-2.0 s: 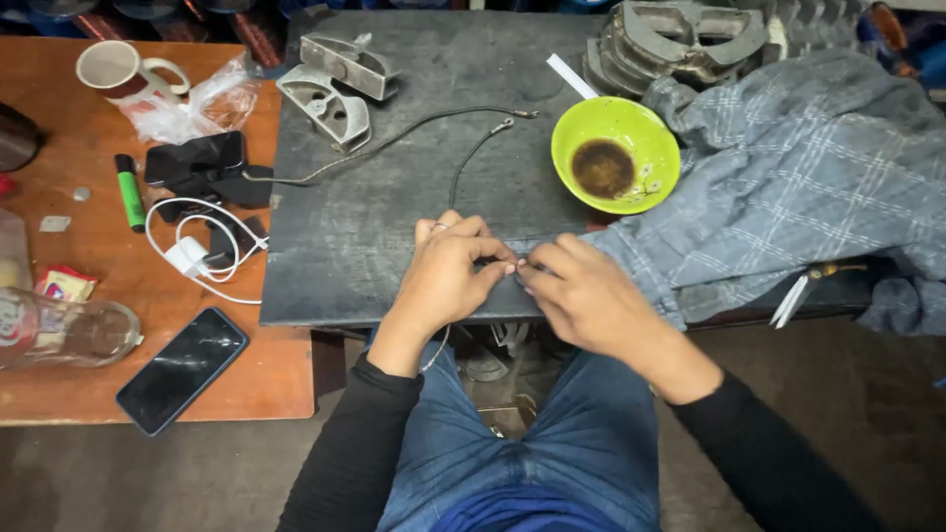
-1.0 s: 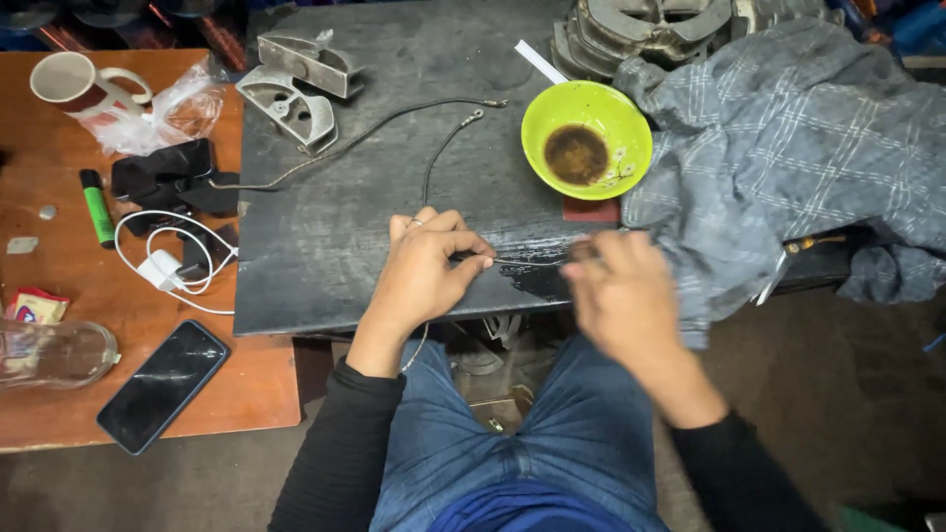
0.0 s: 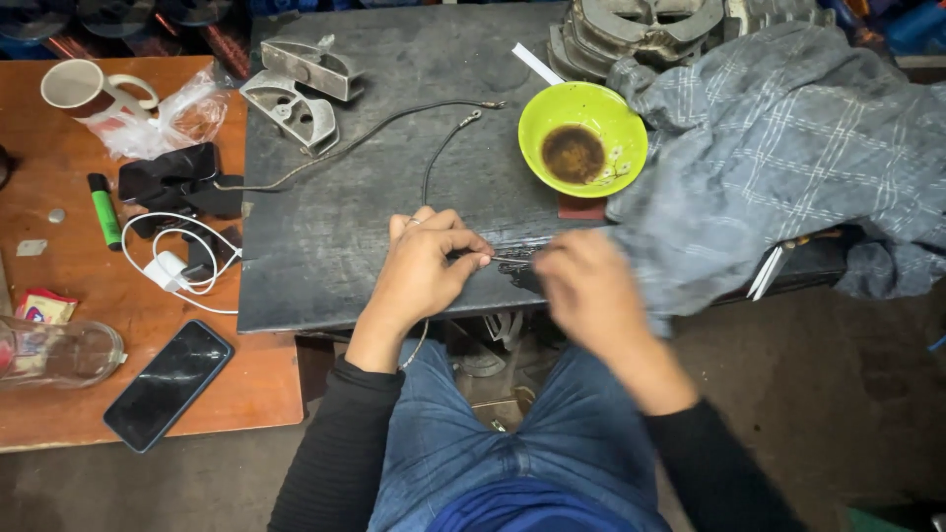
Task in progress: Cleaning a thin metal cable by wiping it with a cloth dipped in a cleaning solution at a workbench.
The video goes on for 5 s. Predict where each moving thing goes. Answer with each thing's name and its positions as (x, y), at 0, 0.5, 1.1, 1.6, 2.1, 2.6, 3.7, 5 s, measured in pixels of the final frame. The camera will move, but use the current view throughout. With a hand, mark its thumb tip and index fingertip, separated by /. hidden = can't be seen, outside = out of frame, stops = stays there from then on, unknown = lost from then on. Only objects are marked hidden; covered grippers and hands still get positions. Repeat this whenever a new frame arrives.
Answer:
grey plaid cloth: (776, 155) (762, 160) (768, 161) (779, 151) (771, 152) (761, 155) (743, 160) (766, 154)
right hand: (546, 266)/(542, 275) (507, 264)/(510, 273) (516, 275)/(508, 280) (588, 259)/(581, 267) (571, 267)/(567, 270) (532, 267)/(525, 266) (508, 256)/(517, 255) (544, 254)/(548, 257)

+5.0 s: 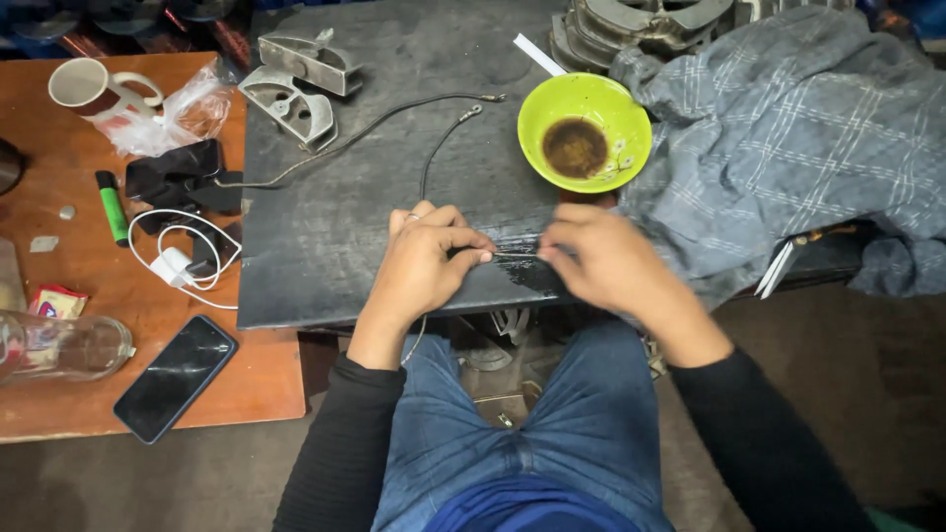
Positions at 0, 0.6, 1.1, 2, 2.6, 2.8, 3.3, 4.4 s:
grey plaid cloth: (776, 148) (794, 145) (801, 150) (790, 155) (786, 158) (783, 149) (785, 156) (820, 151)
right hand: (546, 252)/(550, 254) (603, 245)/(607, 244) (585, 250)/(587, 251) (537, 264)/(546, 269) (500, 257)/(512, 266) (570, 256)/(579, 259) (507, 253)/(512, 258) (625, 237)/(628, 228)

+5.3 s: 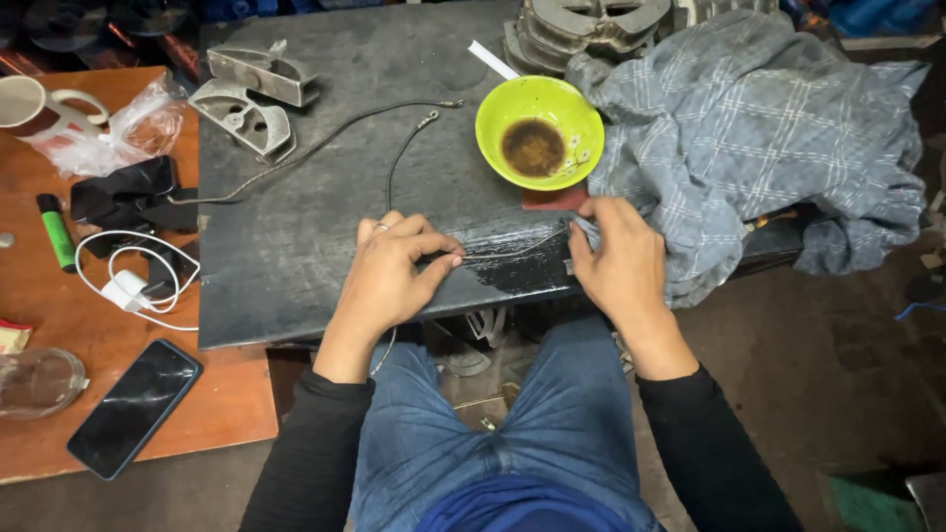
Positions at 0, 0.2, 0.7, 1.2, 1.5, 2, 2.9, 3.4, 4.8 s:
grey plaid cloth: (751, 140) (752, 140) (751, 144) (751, 149) (752, 150) (749, 150) (754, 147) (752, 145) (734, 157)
right hand: (575, 231)/(581, 216) (570, 232)/(575, 224) (558, 242)/(560, 233) (549, 251)/(548, 244) (565, 239)/(567, 234) (550, 246)/(550, 240) (572, 232)/(575, 228) (620, 215)/(623, 212) (477, 269)/(474, 265)

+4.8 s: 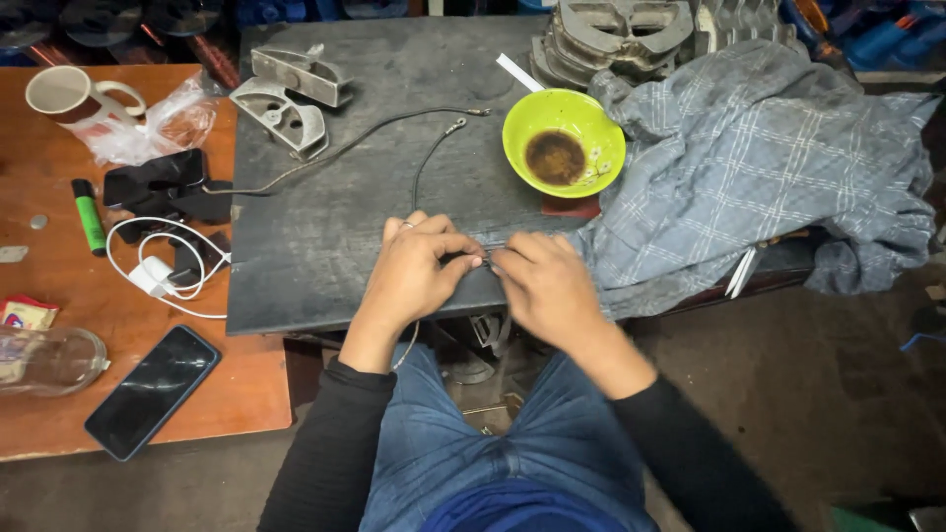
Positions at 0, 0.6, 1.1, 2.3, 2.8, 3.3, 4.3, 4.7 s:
grey plaid cloth: (754, 174) (747, 164) (736, 161) (731, 165) (744, 169) (744, 165) (748, 158) (763, 162)
right hand: (498, 270)/(494, 267) (513, 266)/(502, 267) (519, 267)/(511, 265) (495, 260)/(494, 265) (496, 263)/(490, 262) (507, 263)/(495, 261) (551, 269)/(549, 265) (648, 216)/(644, 211)

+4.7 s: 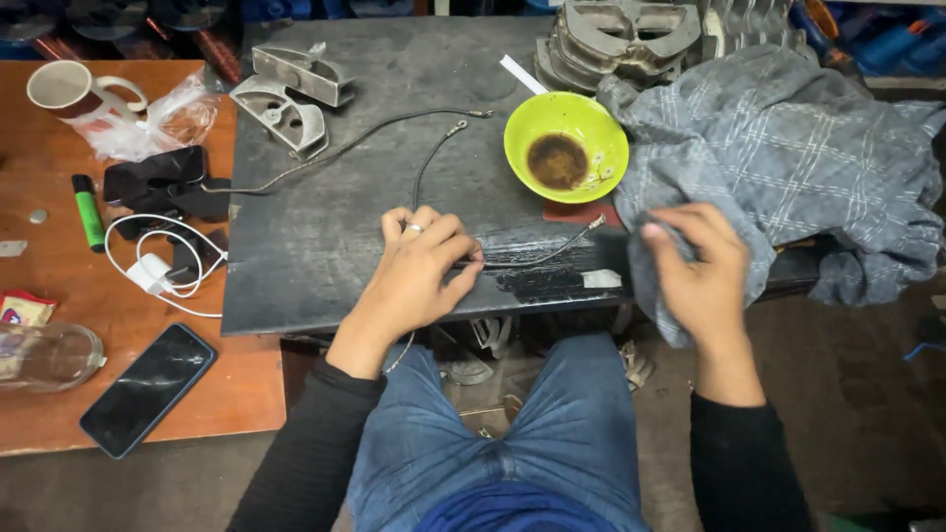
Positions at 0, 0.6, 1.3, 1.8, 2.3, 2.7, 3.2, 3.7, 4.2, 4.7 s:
thin metal cable with ring terminals: (489, 266) (484, 286) (470, 297) (469, 298) (469, 297) (466, 292) (468, 292) (478, 295) (480, 293) (490, 289)
grey plaid cloth: (769, 170) (787, 171) (777, 181) (763, 181) (715, 188) (718, 186) (731, 193) (764, 190) (772, 187) (779, 192)
left hand: (476, 270)/(468, 263) (463, 289)/(462, 293) (449, 308)/(452, 311) (453, 303)/(458, 307) (454, 300)/(455, 302) (456, 299)/(458, 300) (459, 300)/(459, 298) (463, 298)/(464, 296) (464, 299)/(469, 292) (459, 300)/(479, 294)
right hand: (650, 223)/(646, 218) (680, 246)/(676, 243) (609, 274)/(600, 264) (571, 286)/(568, 277) (501, 314)/(495, 298) (460, 350)/(471, 299) (447, 347)/(471, 286) (515, 321)/(540, 270) (575, 313)/(590, 269) (558, 315)/(571, 270)

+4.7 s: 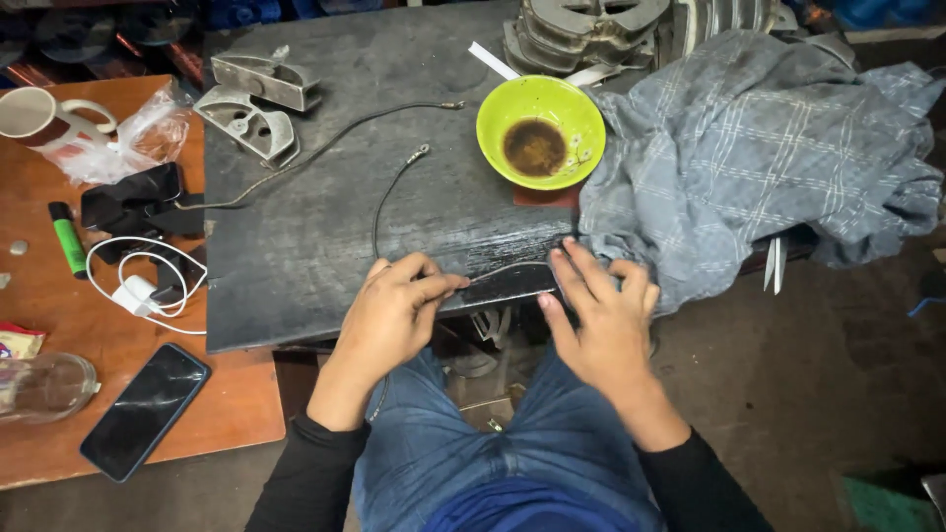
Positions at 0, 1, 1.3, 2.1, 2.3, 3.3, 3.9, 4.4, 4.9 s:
thin metal cable with ring terminals: (475, 281) (474, 277) (474, 276) (475, 277) (475, 279) (489, 307) (499, 296) (476, 274) (468, 273)
grey plaid cloth: (757, 158) (747, 156) (744, 160) (770, 149) (767, 155) (792, 161) (795, 162) (777, 168) (743, 159)
left hand: (444, 295)/(463, 287) (445, 291)/(462, 287) (447, 290)/(460, 286) (448, 290)/(459, 287) (446, 287)/(459, 285) (449, 304)/(467, 303) (464, 303)/(486, 302) (463, 276)/(465, 272) (455, 266)/(460, 270)
right hand: (545, 302)/(555, 255) (499, 304)/(520, 254) (491, 318)/(502, 263) (658, 258)/(647, 247) (562, 280)/(554, 269) (682, 306)/(704, 290) (689, 262)/(713, 248) (564, 267)/(557, 271) (519, 237)/(523, 232)

